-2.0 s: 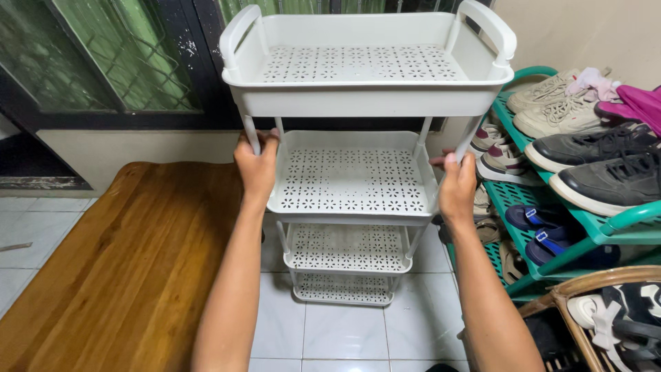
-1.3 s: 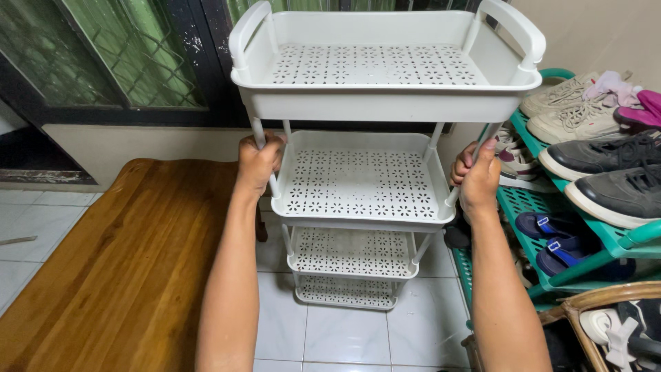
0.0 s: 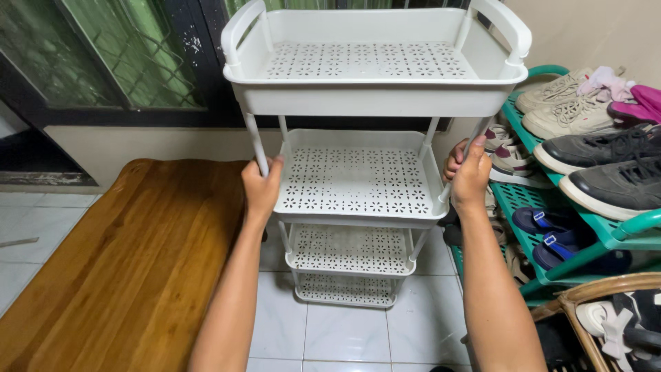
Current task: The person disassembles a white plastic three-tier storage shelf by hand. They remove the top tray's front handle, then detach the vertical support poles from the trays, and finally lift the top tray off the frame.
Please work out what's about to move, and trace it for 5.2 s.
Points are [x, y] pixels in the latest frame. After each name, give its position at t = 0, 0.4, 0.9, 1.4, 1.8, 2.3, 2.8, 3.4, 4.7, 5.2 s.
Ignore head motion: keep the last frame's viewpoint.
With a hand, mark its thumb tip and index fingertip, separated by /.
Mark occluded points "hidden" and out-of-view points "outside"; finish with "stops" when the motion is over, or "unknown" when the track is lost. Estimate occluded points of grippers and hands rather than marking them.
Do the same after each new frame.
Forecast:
white plastic cart handle: [242, 18] [234, 17] [238, 22] [228, 26] [225, 31] [221, 31] [228, 28] [224, 28] [217, 39] [228, 30]
left hand: [279, 155]/[274, 170] [278, 165]/[273, 184] [280, 166]/[273, 185] [278, 166]/[271, 184] [278, 168]/[270, 187] [286, 239]/[277, 222] [292, 226]/[291, 225] [291, 232]/[293, 237] [295, 253]/[291, 254] [295, 258]/[292, 260]
right hand: [483, 136]/[461, 160] [487, 135]/[464, 158] [495, 189]/[485, 178] [412, 219]/[426, 207] [417, 220]/[419, 216] [415, 217]/[420, 212] [417, 218]/[420, 215] [416, 221]/[420, 217] [404, 260]/[406, 256] [385, 243]/[421, 234]

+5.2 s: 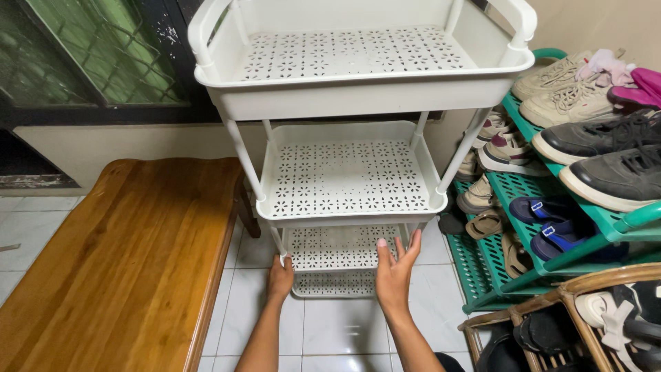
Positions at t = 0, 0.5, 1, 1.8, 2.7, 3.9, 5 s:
white plastic cart handle: [208, 12] [225, 32] [293, 52] [299, 51] [373, 56] [368, 57] [374, 63]
left hand: [288, 254]/[285, 256] [303, 272]/[295, 273] [334, 299]/[322, 288] [286, 160]/[285, 172] [320, 193]/[309, 203] [315, 173]/[301, 194] [293, 231]/[270, 211]
right hand: [381, 242]/[418, 231] [375, 198]/[433, 202] [409, 187]/[430, 160] [368, 224]/[375, 194] [404, 186]/[395, 184] [419, 177]/[401, 198] [425, 184]/[403, 197]

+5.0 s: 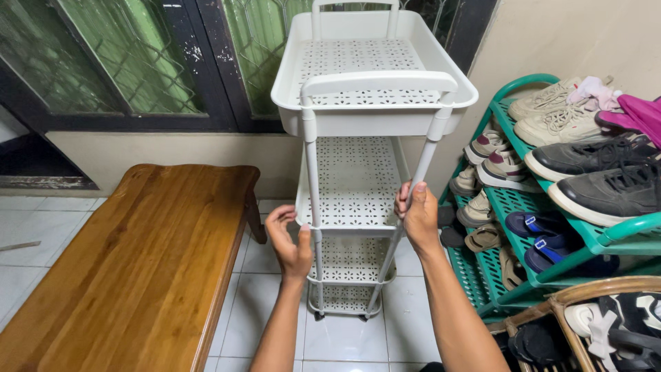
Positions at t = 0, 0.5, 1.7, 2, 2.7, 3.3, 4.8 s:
white plastic tiered storage cart: [355, 178] [357, 186] [361, 186] [360, 184] [361, 183] [365, 178] [367, 156]
white plastic cart handle: [379, 81] [374, 94] [385, 95] [381, 92] [382, 89] [388, 85] [392, 77]
left hand: [307, 224]/[287, 206] [333, 262]/[324, 258] [335, 250]/[330, 263] [335, 257]/[324, 255] [331, 286]/[326, 289] [334, 279]/[329, 281] [330, 94]/[330, 70]
right hand: [423, 184]/[404, 196] [393, 263]/[417, 245] [378, 242]/[375, 245] [378, 242]/[377, 252] [375, 290]/[388, 280] [373, 279]/[375, 279] [437, 89]/[452, 68]

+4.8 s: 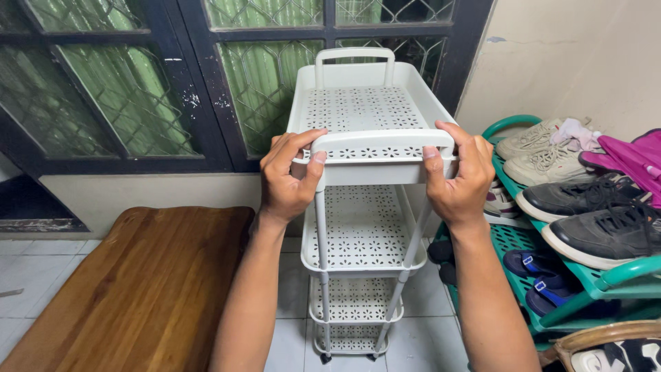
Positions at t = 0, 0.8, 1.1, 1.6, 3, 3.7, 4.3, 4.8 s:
white plastic cart handle: [383, 137] [383, 139] [383, 133] [384, 136] [382, 132] [390, 121] [393, 113] [397, 114]
left hand: [324, 154]/[323, 132] [326, 153]/[322, 135] [327, 147]/[323, 127] [334, 151]/[329, 124] [329, 141]/[330, 116] [335, 118]/[332, 102] [349, 116]/[344, 89] [346, 112]/[343, 94]

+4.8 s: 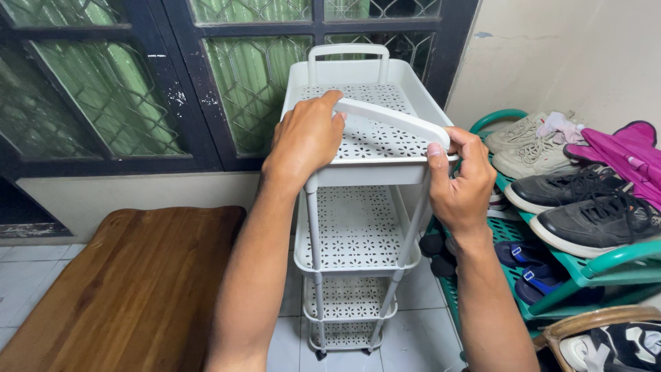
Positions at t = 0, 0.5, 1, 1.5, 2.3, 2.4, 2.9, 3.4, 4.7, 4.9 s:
white plastic cart handle: [393, 117] [394, 115] [398, 113] [397, 103] [400, 92] [397, 102] [386, 137] [189, 250] outside outside
left hand: [340, 115]/[337, 96] [340, 113]/[338, 98] [336, 111]/[334, 91] [338, 105]/[339, 86] [328, 98]/[332, 66] [325, 104]/[327, 71] [310, 132]/[302, 101] [77, 270]/[71, 248] outside outside
right hand: [432, 145]/[444, 132] [435, 140]/[444, 132] [442, 141]/[450, 129] [452, 128]/[455, 116] [473, 114]/[470, 92] [477, 115]/[470, 95] [458, 121]/[477, 85] [271, 234]/[264, 200] outside outside

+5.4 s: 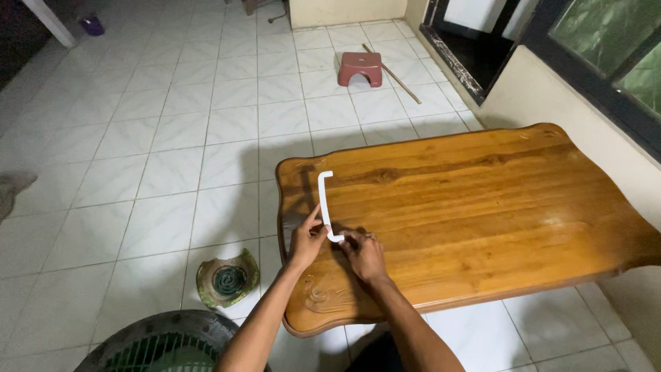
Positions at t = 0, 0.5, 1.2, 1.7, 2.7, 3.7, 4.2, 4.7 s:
left hand: [330, 228]/[320, 203] [330, 234]/[324, 211] [331, 235]/[325, 214] [356, 245]/[350, 221] outside outside outside outside
right hand: [343, 244]/[344, 233] [337, 237]/[338, 227] [340, 239]/[337, 219] [395, 248]/[395, 227] unknown

